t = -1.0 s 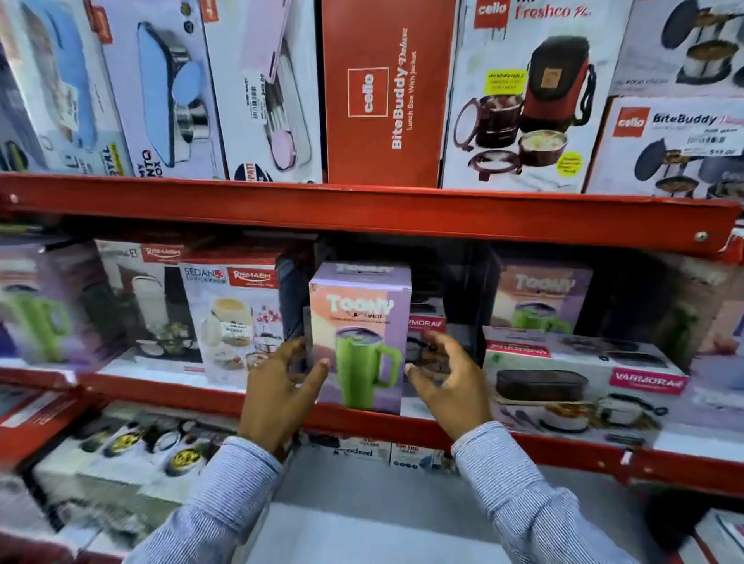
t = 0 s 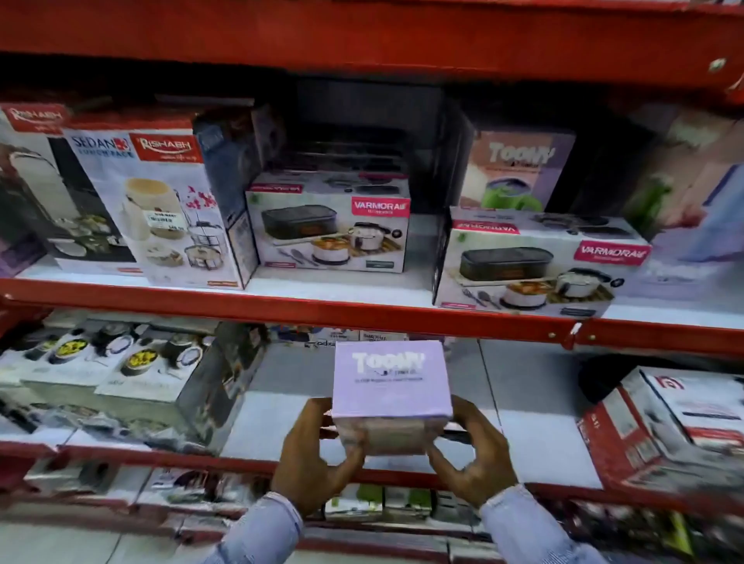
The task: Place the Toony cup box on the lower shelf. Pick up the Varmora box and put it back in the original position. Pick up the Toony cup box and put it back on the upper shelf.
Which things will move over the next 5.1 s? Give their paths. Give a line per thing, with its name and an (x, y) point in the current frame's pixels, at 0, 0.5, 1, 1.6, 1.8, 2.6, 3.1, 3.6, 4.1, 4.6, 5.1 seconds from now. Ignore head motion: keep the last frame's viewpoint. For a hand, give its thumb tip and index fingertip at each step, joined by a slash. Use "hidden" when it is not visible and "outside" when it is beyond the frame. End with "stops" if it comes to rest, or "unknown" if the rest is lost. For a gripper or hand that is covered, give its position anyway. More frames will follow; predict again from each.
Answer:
purple Toony cup box: (391, 398) (398, 411) (400, 403) (400, 403) (400, 403) (400, 403) (398, 410) (430, 368) (544, 233) (535, 235) (529, 236)
Varmora lunch box carton: (535, 265) (535, 265) (535, 265) (420, 226) (333, 239) (319, 251) stops
left hand: (365, 437)/(354, 400) (361, 449)/(362, 406) (454, 283)/(434, 247) (354, 257)/(307, 207) (274, 259)/(229, 219) (276, 346)/(265, 318) (372, 444)/(364, 395) (400, 393)/(368, 343) (500, 262)/(464, 210) (514, 246)/(487, 222) (509, 247)/(483, 216)
right hand: (429, 436)/(437, 395) (435, 445)/(437, 407) (584, 300)/(641, 278) (491, 273)/(510, 242) (403, 279)/(425, 243) (458, 321)/(448, 304) (426, 445)/(425, 398) (475, 390)/(483, 346) (598, 261)/(604, 222) (569, 248)/(580, 217) (564, 246)/(569, 221)

